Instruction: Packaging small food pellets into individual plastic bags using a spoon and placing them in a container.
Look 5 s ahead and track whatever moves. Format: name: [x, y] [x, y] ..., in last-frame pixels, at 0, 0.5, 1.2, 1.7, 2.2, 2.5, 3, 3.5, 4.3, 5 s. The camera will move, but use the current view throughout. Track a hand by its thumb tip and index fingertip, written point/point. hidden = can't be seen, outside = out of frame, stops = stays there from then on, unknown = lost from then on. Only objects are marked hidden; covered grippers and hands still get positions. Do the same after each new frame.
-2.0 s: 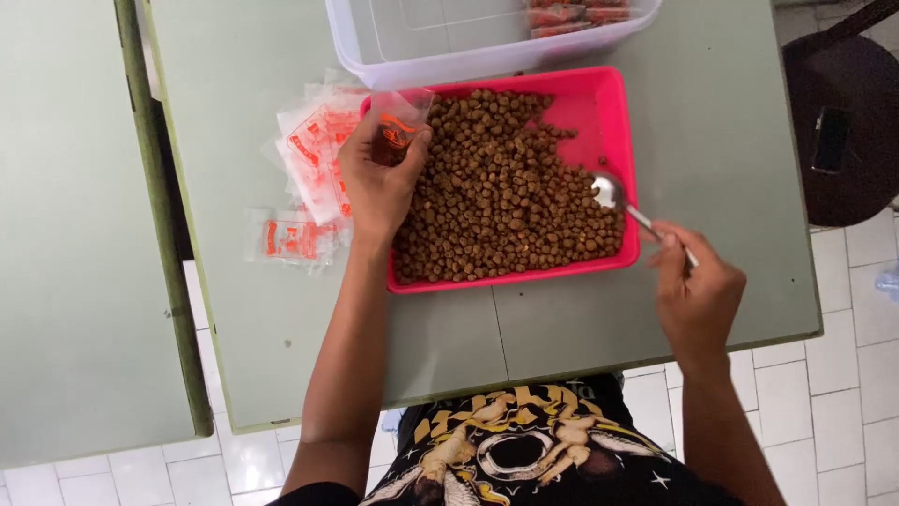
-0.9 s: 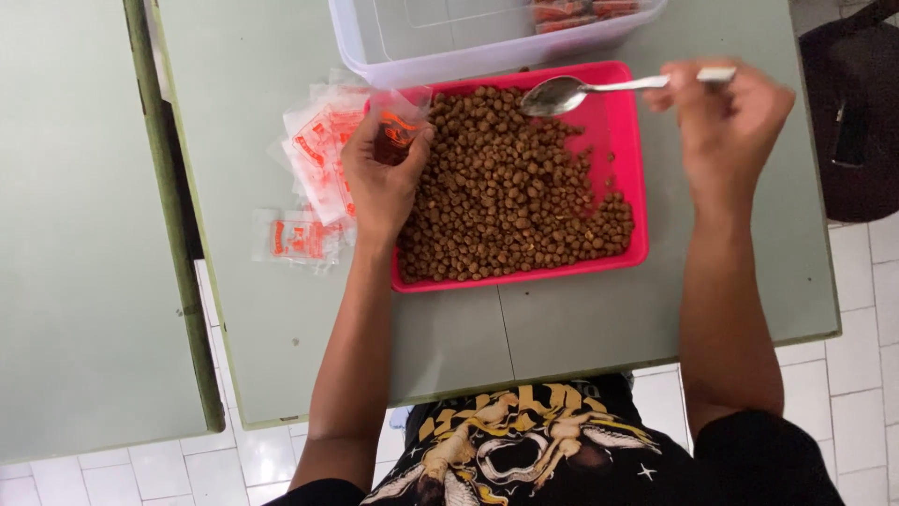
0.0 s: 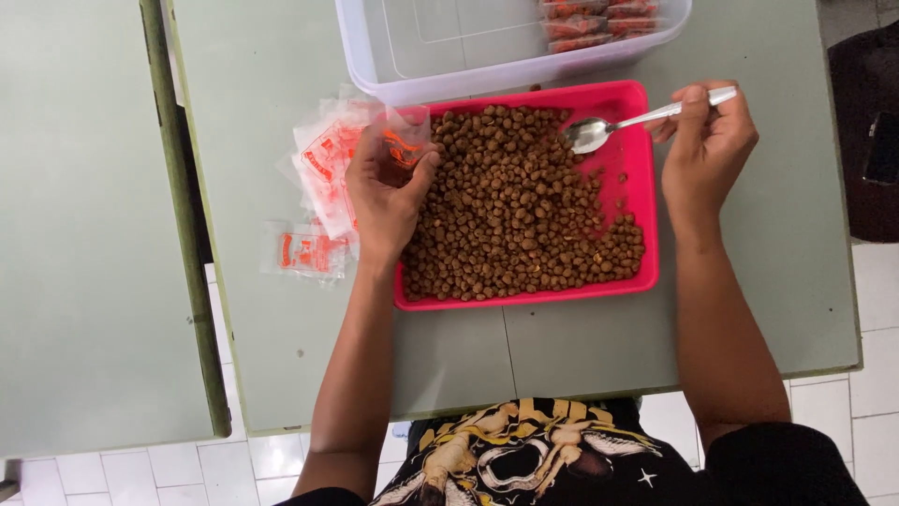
metal spoon: [643, 118] [648, 110] [521, 104] [635, 89] [648, 94] [626, 101] [628, 105] [619, 110] [614, 124] [609, 129]
small clear plastic bag with orange print: [405, 143] [423, 151] [430, 159] [409, 147] [401, 134] [397, 128] [391, 122] [396, 125] [452, 158] [437, 150]
left hand: [435, 152]/[416, 134] [444, 165]/[434, 139] [453, 176]/[446, 147] [439, 156]/[428, 134] [426, 151]/[423, 138] [424, 148]/[419, 134] [422, 159]/[420, 136] [428, 164]/[423, 129] [472, 195]/[476, 155] [462, 172]/[456, 164]
right hand: [700, 87]/[677, 100] [731, 67]/[713, 62] [577, 68]/[566, 54] [717, 57]/[676, 74] [689, 68]/[676, 81] [623, 84]/[656, 83] [621, 89]/[655, 89] [622, 88]/[632, 94] [622, 104]/[637, 100] [608, 109]/[618, 115]

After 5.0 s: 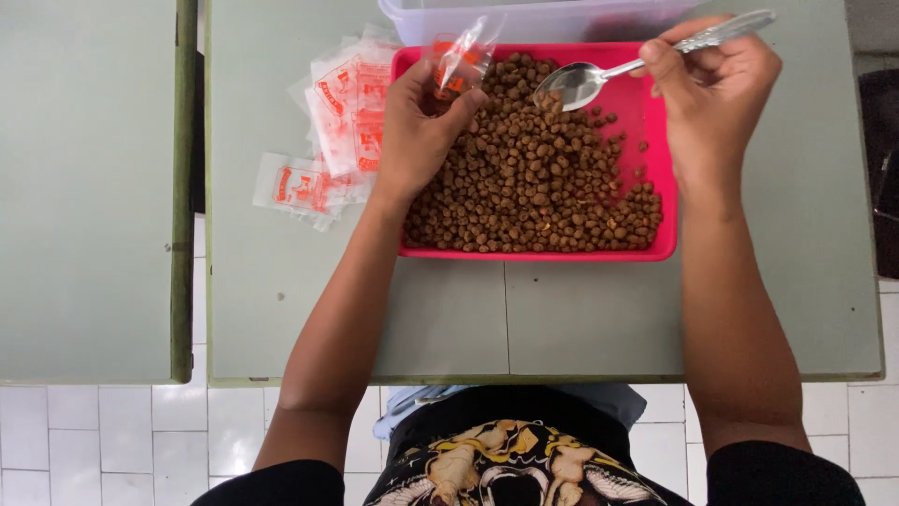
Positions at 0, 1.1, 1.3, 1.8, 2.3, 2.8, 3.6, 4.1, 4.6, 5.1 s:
metal spoon: [642, 62] [625, 73] [634, 70] [628, 82] [614, 93] [643, 78] [656, 78] [654, 81] [659, 76] [675, 67]
small clear plastic bag with orange print: [459, 63] [460, 74] [474, 76] [467, 69] [467, 72] [477, 81] [478, 79] [478, 78] [476, 83] [506, 116]
left hand: [483, 93]/[478, 83] [484, 94]/[481, 82] [496, 108]/[488, 103] [491, 100]/[483, 92] [490, 100]/[481, 96] [491, 106]/[488, 94] [491, 104]/[492, 88] [491, 105]/[491, 89] [492, 106]/[494, 81] [508, 134]/[490, 130]
right hand: [644, 37]/[653, 47] [626, 54]/[640, 53] [636, 46]/[668, 42] [617, 64]/[646, 66] [608, 73]/[631, 71] [642, 57]/[676, 36] [665, 52]/[695, 20] [664, 53]/[689, 23] [670, 49]/[700, 17] [690, 35]/[743, 2]

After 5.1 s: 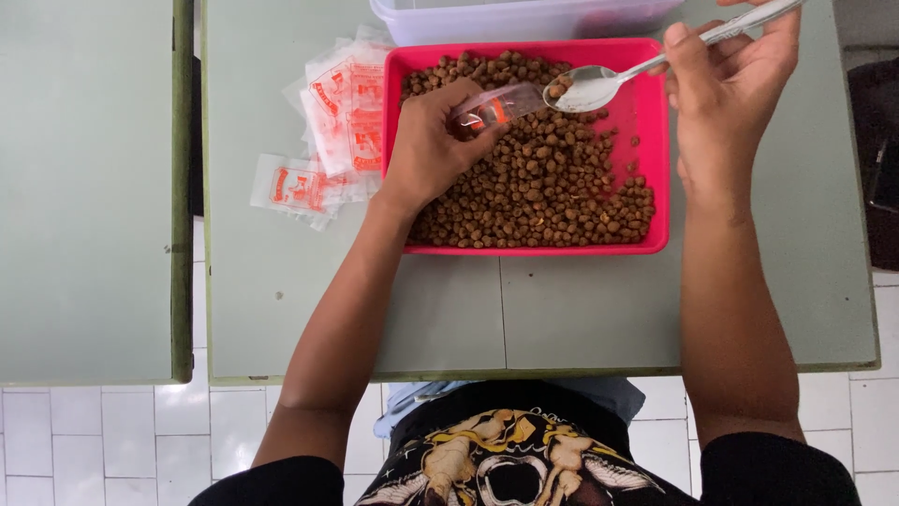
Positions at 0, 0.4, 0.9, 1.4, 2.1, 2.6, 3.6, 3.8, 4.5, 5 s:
metal spoon: [660, 59] [649, 63] [587, 91] [595, 48] [663, 14] [669, 33] [654, 62] [656, 58] [642, 65] [641, 57]
small clear plastic bag with orange print: [496, 111] [493, 111] [503, 98] [498, 85] [430, 52] [409, 48] [409, 52] [403, 52] [408, 56] [449, 72]
left hand: [499, 129]/[481, 125] [489, 128]/[478, 129] [516, 136]/[511, 110] [500, 140]/[518, 118] [439, 68]/[456, 43] [418, 56]/[434, 30] [455, 76]/[439, 63] [453, 73]/[439, 64] [460, 78]/[445, 73] [472, 97]/[461, 88]
right hand: [674, 28]/outside [663, 31]/[709, 10] [579, 88]/[583, 85] [634, 60]/[614, 55] [695, 10]/[680, 7] [698, 12]/[695, 6] [680, 38]/[693, 30] [684, 36]/[697, 28] [663, 44]/[676, 34] [664, 32]/[688, 25]

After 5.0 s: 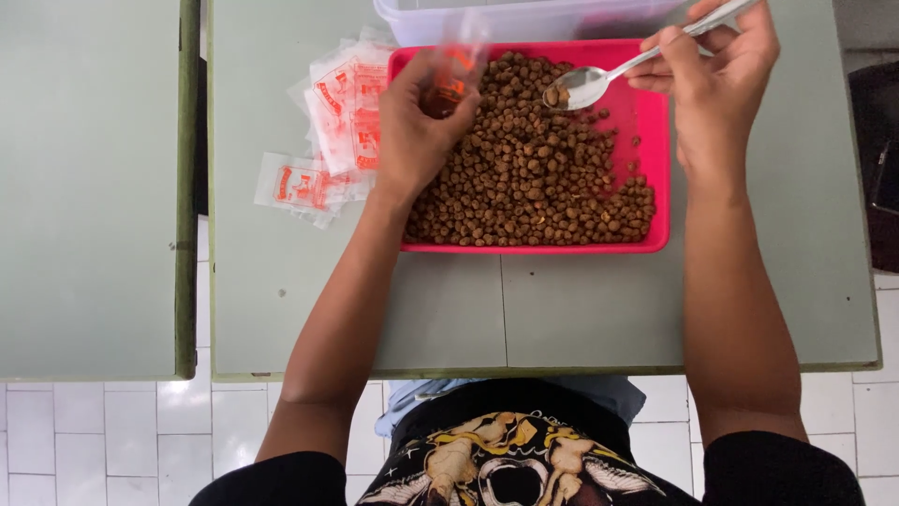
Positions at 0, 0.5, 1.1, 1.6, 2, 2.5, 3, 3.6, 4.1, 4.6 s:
metal spoon: [643, 56] [672, 54] [677, 51] [678, 51] [670, 56] [640, 61] [701, 11] [651, 56] [583, 103] [586, 109]
small clear plastic bag with orange print: [454, 70] [500, 106] [498, 92] [503, 98] [503, 101] [518, 108] [457, 60] [426, 58] [415, 54] [418, 56]
left hand: [476, 95]/[465, 86] [504, 125]/[492, 117] [501, 104]/[499, 105] [507, 113]/[484, 128] [510, 118]/[479, 130] [513, 121]/[503, 119] [457, 73]/[472, 69] [444, 62]/[458, 57] [435, 59]/[445, 52] [432, 60]/[442, 57]
right hand: [667, 31]/[690, 24] [710, 28]/[737, 14] [718, 26]/[741, 12] [717, 26]/[742, 13] [703, 28]/[729, 17] [649, 35]/[681, 35] [742, 9]/[764, 18] [666, 29]/[674, 41] [583, 90]/[593, 87] [588, 92]/[603, 78]

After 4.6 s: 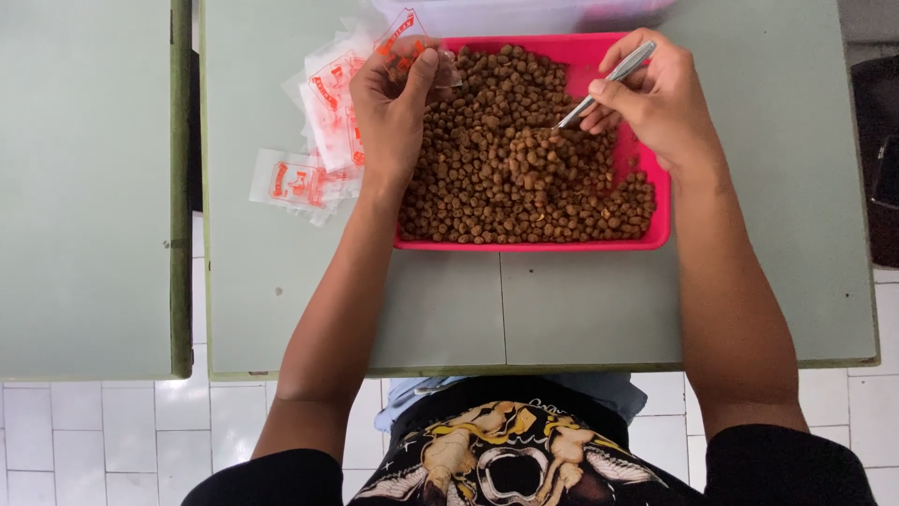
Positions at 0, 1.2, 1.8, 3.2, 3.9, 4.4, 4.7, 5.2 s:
metal spoon: [586, 103] [582, 90] [588, 78] [666, 53] [635, 68] [570, 104] [569, 106] [593, 93]
small clear plastic bag with orange print: [414, 49] [413, 48] [413, 50] [491, 94] [507, 106] [508, 116] [506, 130] [510, 131]
left hand: [429, 53]/[439, 49] [431, 54]/[440, 49] [431, 54]/[445, 56] [500, 121]/[493, 83] [500, 130]/[500, 92] [526, 131]/[515, 138] [523, 126]/[530, 138] [524, 133]/[536, 107]
right hand: [588, 85]/[603, 71] [593, 74]/[597, 71] [597, 64]/[603, 67] [712, 27]/outside [656, 41]/[699, 31] [576, 88]/[609, 87] [575, 93]/[607, 86] [603, 78]/[645, 63]

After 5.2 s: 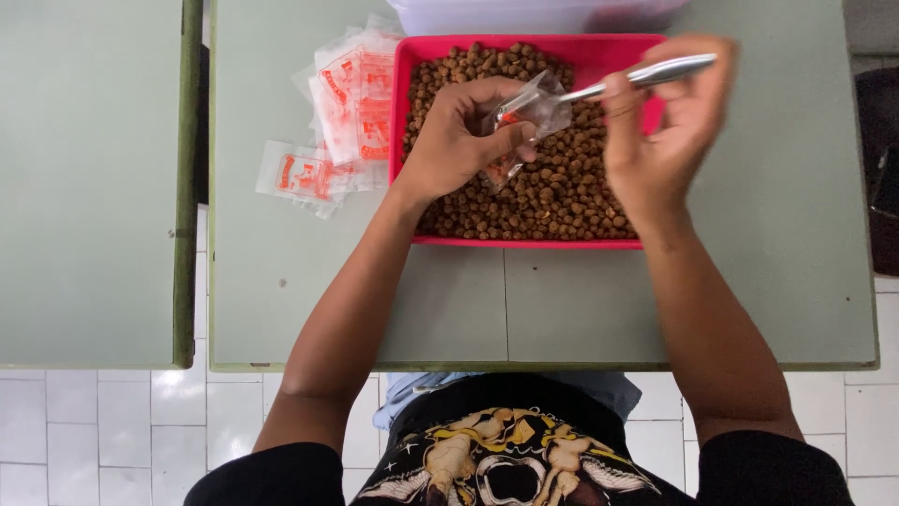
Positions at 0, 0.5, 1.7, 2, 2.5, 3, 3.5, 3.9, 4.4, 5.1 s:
metal spoon: [604, 89] [593, 90] [582, 110] [608, 90] [565, 115] [642, 44] [636, 79] [676, 26] [645, 57] [674, 46]
small clear plastic bag with orange print: [520, 126] [507, 129] [511, 133] [504, 126] [469, 79] [486, 82] [497, 92] [516, 83] [522, 100] [464, 78]
left hand: [534, 129]/[546, 103] [518, 104]/[526, 124] [534, 119]/[547, 127] [516, 101]/[525, 127] [451, 51]/[481, 45] [469, 58]/[491, 34] [482, 55]/[517, 52] [512, 82]/[524, 64] [526, 105]/[539, 85] [448, 44]/[476, 41]
right hand: [615, 73]/[656, 60] [610, 77]/[653, 66] [585, 103]/[607, 99] [635, 84]/[660, 92] [563, 158]/[563, 170] [689, 42]/[701, 39] [631, 69]/[606, 33] [732, 21]/[766, 22] [676, 45]/[712, 44] [708, 16]/[725, 12]

